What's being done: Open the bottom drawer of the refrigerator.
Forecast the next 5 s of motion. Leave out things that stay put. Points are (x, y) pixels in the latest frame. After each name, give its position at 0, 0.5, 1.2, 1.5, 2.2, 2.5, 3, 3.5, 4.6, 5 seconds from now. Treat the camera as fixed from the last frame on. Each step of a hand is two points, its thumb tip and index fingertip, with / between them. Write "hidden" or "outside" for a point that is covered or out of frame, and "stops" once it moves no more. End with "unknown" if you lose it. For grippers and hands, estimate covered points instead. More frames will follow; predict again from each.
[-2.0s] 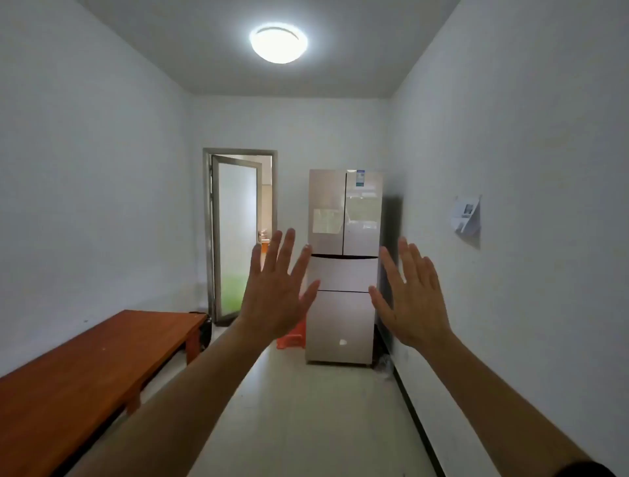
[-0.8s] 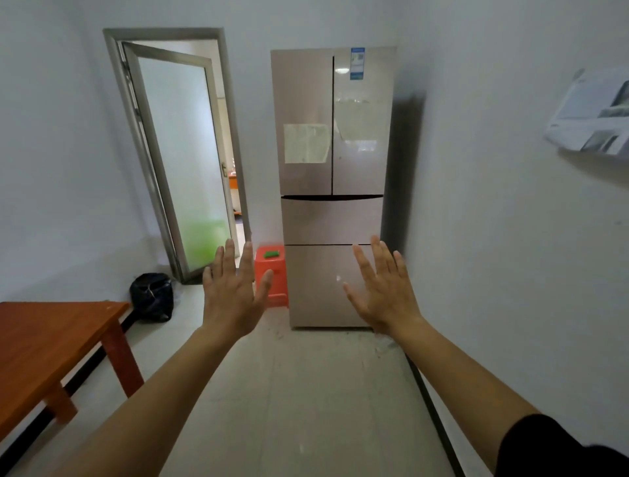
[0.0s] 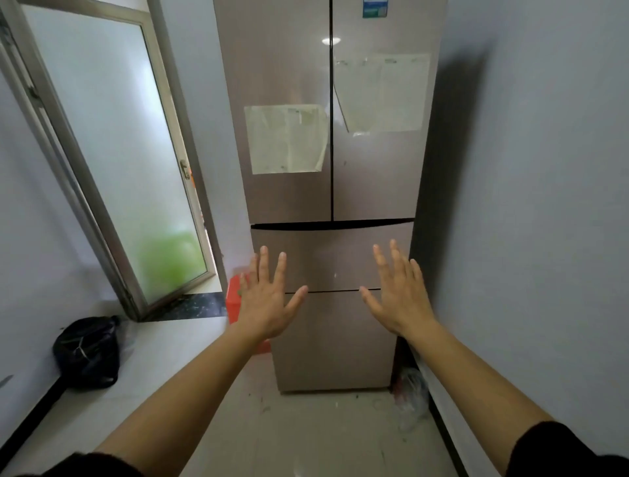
beige refrigerator compartment door: (331, 259) (331, 259) (327, 258) (334, 257) (368, 299) (414, 305) (445, 292) (447, 299) (400, 249) (400, 249)
left hand: (304, 284)/(281, 249) (277, 250)/(253, 232) (264, 229)/(256, 231) (261, 249)/(256, 247) (343, 274)/(353, 260) (398, 273)/(423, 259) (438, 279)/(468, 261) (399, 257)/(402, 246) (307, 245)/(309, 242) (302, 235)/(310, 243)
right hand: (361, 284)/(379, 242) (314, 251)/(317, 230) (293, 237)/(304, 236) (300, 250)/(311, 249) (364, 282)/(380, 271) (416, 314)/(435, 287) (486, 325)/(516, 291) (445, 274)/(465, 262) (339, 241)/(338, 242) (344, 234)/(342, 244)

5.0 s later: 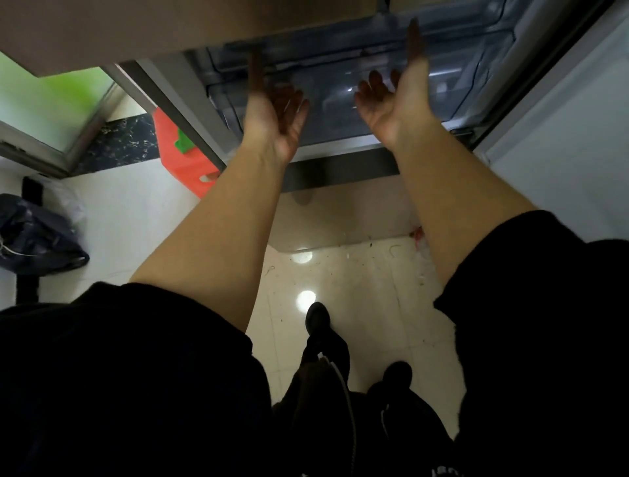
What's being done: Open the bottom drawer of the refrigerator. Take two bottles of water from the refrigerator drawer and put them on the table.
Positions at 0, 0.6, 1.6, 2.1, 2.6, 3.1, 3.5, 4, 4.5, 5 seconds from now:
clear plastic refrigerator drawer: (349, 98) (362, 127) (367, 164) stops
water bottle with red label: hidden (310, 116) (310, 116) (310, 116) (308, 128) (309, 132) (295, 162) outside hidden hidden
water bottle with red label: hidden (339, 131) (339, 131) (317, 187) (404, 164) (420, 151) (457, 153) (267, 326) hidden hidden
left hand: (263, 61)/(291, 88) (305, 153)/(309, 169) (273, 172)/(256, 166) (271, 183)/(249, 165) (296, 107)/(322, 124) (302, 110)/(312, 124) (273, 129)/(263, 143) outside unknown
right hand: (401, 40)/(386, 66) (397, 134)/(392, 146) (361, 153)/(371, 155) (323, 198)/(303, 172) (423, 178)/(408, 133) (445, 175)/(429, 117) (498, 189)/(491, 93) (305, 404)/(315, 296) unknown

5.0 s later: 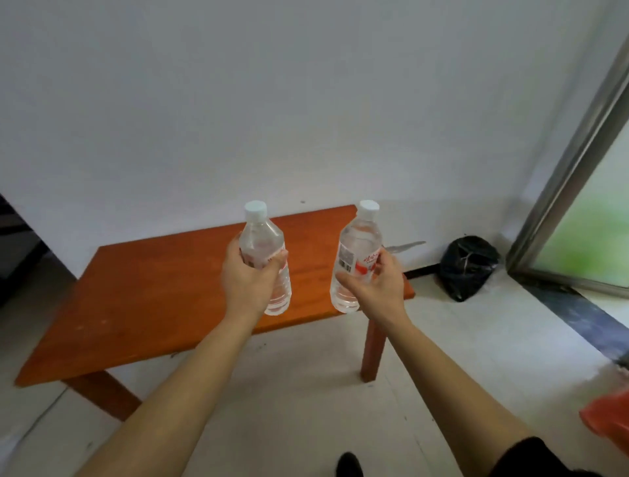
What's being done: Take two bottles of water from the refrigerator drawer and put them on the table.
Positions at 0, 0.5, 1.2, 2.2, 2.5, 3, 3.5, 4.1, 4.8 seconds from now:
water bottle with red label: (265, 261) (213, 193) (181, 201) (196, 202) (197, 205) (197, 205) hidden hidden hidden
water bottle with red label: (356, 258) (270, 189) (219, 203) (216, 203) (216, 205) (216, 205) hidden hidden hidden
left hand: (286, 251)/(255, 231) (226, 189)/(204, 177) (187, 199)/(175, 192) (197, 203)/(188, 193) (178, 166)/(173, 159) (264, 169)/(260, 154) (439, 239)/(445, 197) outside outside
right hand: (335, 273)/(360, 248) (259, 200)/(273, 182) (211, 210)/(223, 200) (221, 208)/(225, 193) (214, 168)/(223, 157) (291, 181)/(310, 167) (482, 280)/(553, 262) outside unknown

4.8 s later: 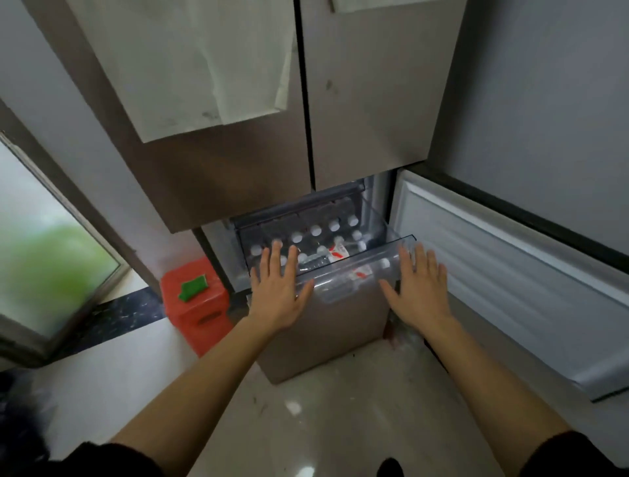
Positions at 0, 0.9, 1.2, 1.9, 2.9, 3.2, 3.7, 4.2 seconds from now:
water bottle with red label: (331, 257) (331, 257) (332, 257) (325, 261) (308, 232) (251, 240) outside hidden
water bottle with red label: (354, 278) (354, 278) (349, 276) (350, 260) (356, 221) (329, 212) (86, 428) hidden
left hand: (312, 278)/(291, 245) (333, 266)/(325, 248) (326, 270)/(322, 249) (329, 267)/(317, 257) (324, 245)/(307, 224) (287, 251)/(243, 228) outside unknown
right hand: (383, 278)/(405, 244) (357, 261)/(365, 255) (349, 263)/(362, 272) (343, 245)/(380, 230) (344, 227)/(354, 208) (318, 220)/(336, 186) (46, 448)/(53, 366) unknown

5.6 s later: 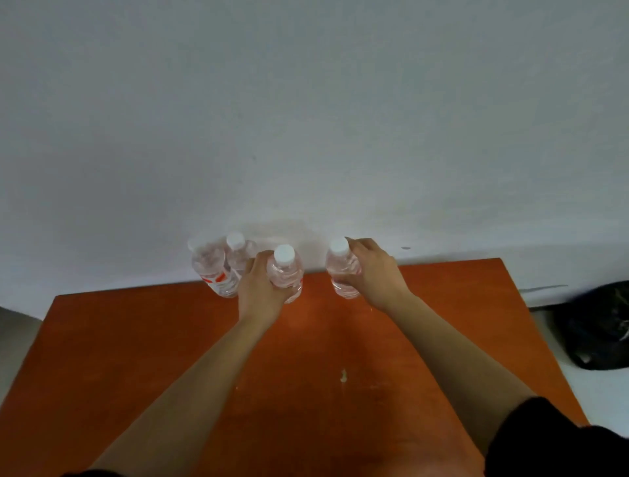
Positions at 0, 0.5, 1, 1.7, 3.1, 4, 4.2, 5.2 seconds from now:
water bottle with red label: (286, 274) (287, 259) stops
water bottle with red label: (344, 269) (316, 256) stops
left hand: (300, 285)/(274, 254) (287, 272)/(269, 233) (294, 236)/(275, 203) outside unknown
right hand: (333, 274)/(343, 237) (308, 261)/(317, 227) (347, 220)/(355, 186) unknown

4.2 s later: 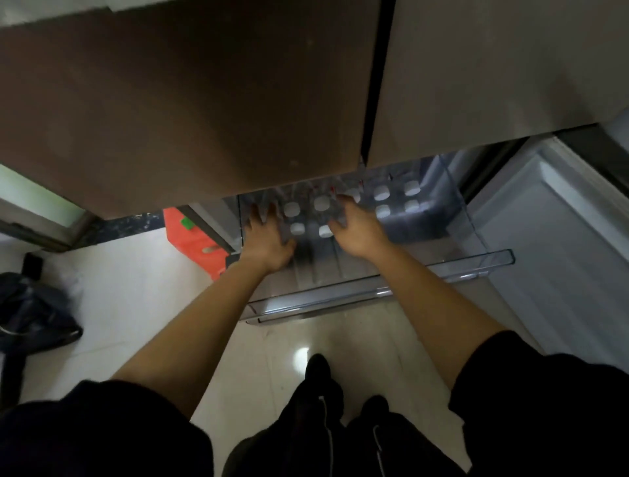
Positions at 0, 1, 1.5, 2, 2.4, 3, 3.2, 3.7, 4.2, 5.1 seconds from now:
water bottle with red label: (258, 207) (261, 214) (254, 221) (272, 245) (285, 255) (274, 254) (255, 260) outside hidden hidden
water bottle with red label: (349, 192) (322, 205) (326, 212) (335, 246) (337, 241) (335, 243) (336, 236) (259, 389) hidden hidden
left hand: (295, 235)/(271, 198) (294, 258)/(279, 241) (277, 244)/(263, 234) (276, 223)/(268, 215) (288, 234)/(283, 227) (296, 258)/(258, 241) (277, 259)/(232, 248) outside unknown
right hand: (329, 219)/(335, 199) (320, 260)/(316, 227) (320, 238)/(324, 228) (329, 231)/(336, 215) (322, 249)/(350, 214) (321, 256)/(346, 224) (319, 254)/(346, 210) (242, 427)/(265, 325) unknown

